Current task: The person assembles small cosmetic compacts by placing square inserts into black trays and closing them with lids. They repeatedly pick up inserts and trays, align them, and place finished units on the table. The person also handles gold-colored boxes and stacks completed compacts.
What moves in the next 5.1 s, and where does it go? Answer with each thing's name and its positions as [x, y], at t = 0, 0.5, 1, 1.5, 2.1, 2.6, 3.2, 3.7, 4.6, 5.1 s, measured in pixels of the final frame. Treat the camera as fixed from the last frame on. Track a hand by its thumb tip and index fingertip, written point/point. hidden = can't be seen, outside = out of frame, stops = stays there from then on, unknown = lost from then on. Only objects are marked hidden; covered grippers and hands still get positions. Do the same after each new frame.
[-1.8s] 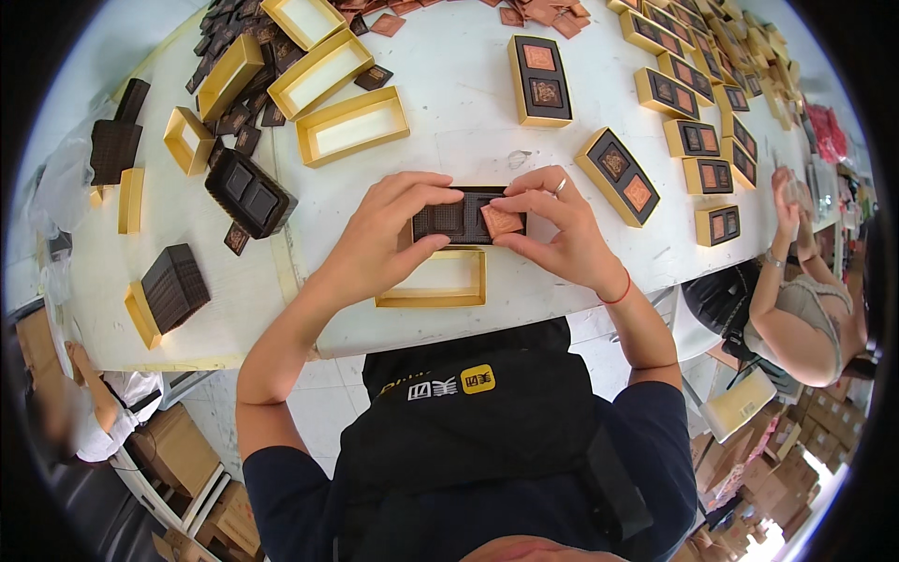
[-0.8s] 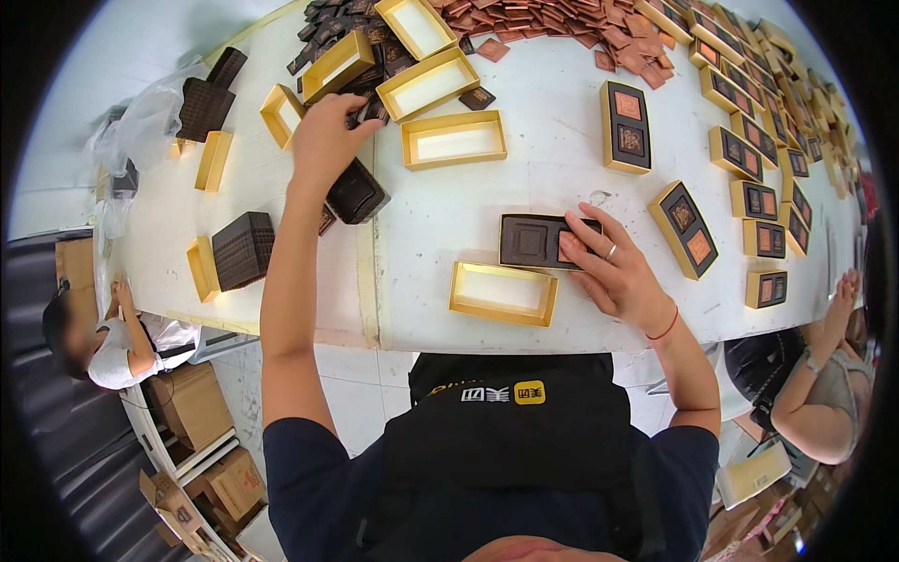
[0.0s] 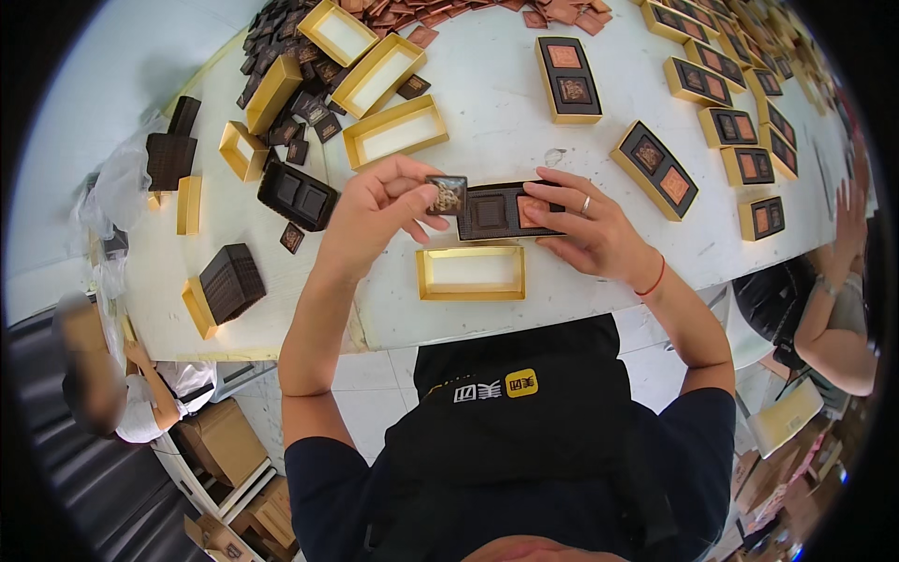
gold box with black tray: [510, 211] [510, 211] [505, 212] [506, 212] [586, 205] [678, 160] stops
copper square insert: [532, 212] [528, 212] [527, 212] [531, 211] [609, 212] [697, 175] stops
dark brown square insert: [445, 195] [487, 202] [480, 213] [483, 213] [569, 201] [674, 143] stops
gold box: [471, 273] [471, 273] [471, 273] [471, 273] [471, 273] [471, 278] [496, 237] [510, 236] stops
stack of black plastic trays: [298, 195] [298, 195] [298, 195] [298, 195] [298, 195] [294, 204] [330, 217] [417, 252] [347, 230] [347, 230]
black plastic tray: hidden hidden hidden hidden hidden hidden hidden hidden [221, 296] [525, 227]
gold box: [396, 133] [396, 133] [396, 133] [396, 133] [396, 133] [426, 153] [417, 158] stops
left hand: [429, 186]/[442, 181] [474, 208]/[456, 212] [471, 232]/[481, 201] [469, 251]/[489, 209] [482, 222]/[470, 161] [395, 200]/[388, 187] [328, 248]/[319, 243] [410, 270]/[394, 255] [216, 313]/[209, 314] [484, 290]/[435, 214]
right hand: [547, 241]/[529, 212] [544, 241]/[528, 214] [544, 244]/[526, 212] [544, 238]/[535, 180] [599, 236]/[604, 181] [469, 295]/[446, 238] [480, 258]/[457, 203] [428, 283]/[419, 190] [342, 277]/[306, 219] [540, 262]/[511, 207]

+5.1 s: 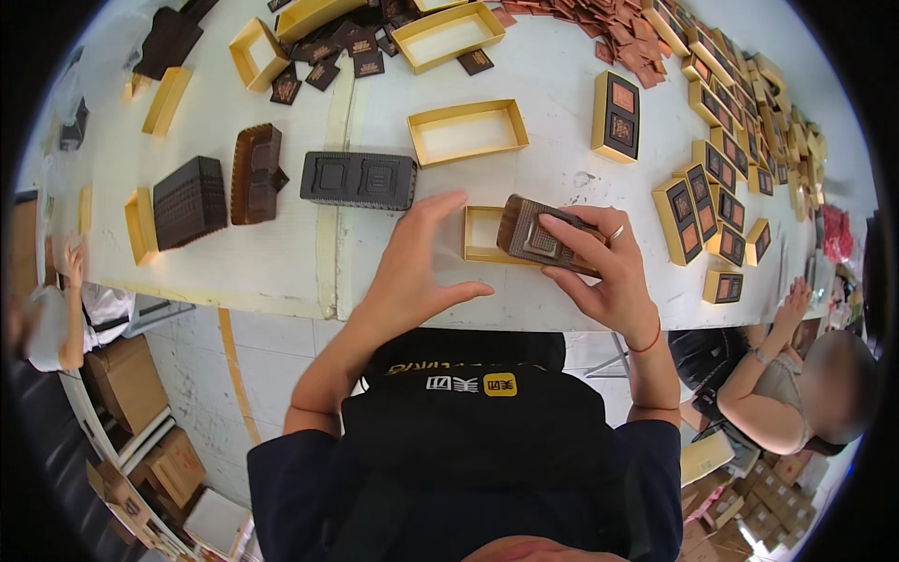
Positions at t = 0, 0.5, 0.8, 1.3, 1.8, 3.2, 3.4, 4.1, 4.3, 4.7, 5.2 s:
black plastic tray: [551, 236] [509, 239] [505, 240] [517, 233] [513, 237] [523, 226] [505, 227] [507, 230] [508, 230] [524, 231] [524, 229]
copper square insert: hidden hidden hidden hidden hidden [531, 163] [492, 222] [494, 232] [497, 233] stops
dark brown square insert: [475, 62] [475, 62] [475, 62] [475, 62] [475, 62] [475, 62] [475, 62] [475, 62] [475, 62] [475, 62] [508, 57]
left hand: [480, 284]/[462, 194] [497, 265]/[495, 179] [495, 269]/[498, 197] [499, 273]/[506, 206] [502, 275]/[511, 206] [494, 265]/[479, 199] [493, 266]/[474, 195] [489, 268]/[476, 198] [489, 268]/[481, 207] [481, 260]/[498, 238] [486, 260]/[501, 225]
right hand: [550, 272]/[549, 214] [506, 265]/[502, 206] [476, 258]/[482, 185] [548, 267]/[533, 222] [543, 263]/[531, 242] [535, 170]/[523, 152] [507, 230]/[495, 202] [499, 238]/[491, 219] [505, 244]/[506, 219] [561, 66]/[557, 60] [514, 60]/[511, 47]

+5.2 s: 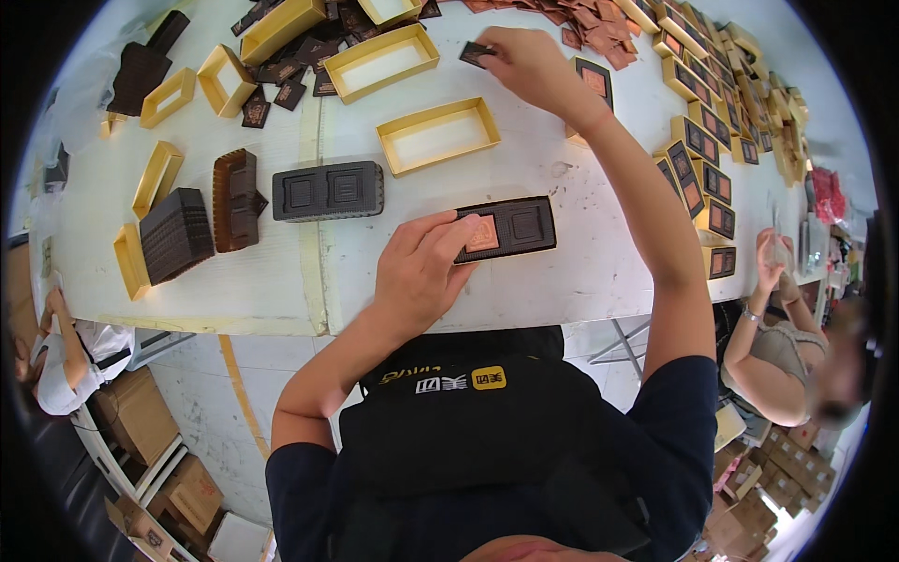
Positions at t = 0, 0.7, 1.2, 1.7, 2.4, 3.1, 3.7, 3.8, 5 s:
gold box: [503, 230] [514, 227] [507, 232] [517, 239] [650, 209] hidden hidden hidden hidden
stack of black plastic trays: [327, 191] [327, 191] [327, 191] [327, 191] [335, 199] [306, 207] [365, 281] stops
black plastic tray: [503, 229] [515, 225] [507, 232] [518, 240] [656, 208] hidden hidden hidden hidden
copper square insert: [480, 233] [491, 229] [486, 233] [494, 239] [650, 197] hidden hidden hidden hidden
dark brown square insert: [476, 55] [535, 223] [525, 230] [530, 242] hidden hidden hidden hidden hidden
gold box: [437, 136] [437, 136] [437, 136] [437, 136] [437, 136] [437, 136] [451, 130] [449, 129] [417, 141]
black plastic tray: hidden hidden hidden hidden hidden [392, 240] [455, 113] [455, 116] [425, 136]
left hand: [471, 261]/[482, 225] [463, 263]/[477, 240] [474, 264]/[478, 245] [481, 270]/[489, 233] [343, 236]/[319, 171] [307, 232]/[295, 185] [449, 140]/[467, 73] [443, 144]/[464, 79] [424, 156]/[446, 117]
right hand: [484, 57]/[479, 44] [554, 237]/[535, 214] [532, 264]/[519, 233] [531, 271]/[527, 218] [471, 261]/[462, 200] [425, 271]/[423, 197] [465, 162]/[483, 64] [465, 162]/[481, 65] [454, 170]/[464, 134]

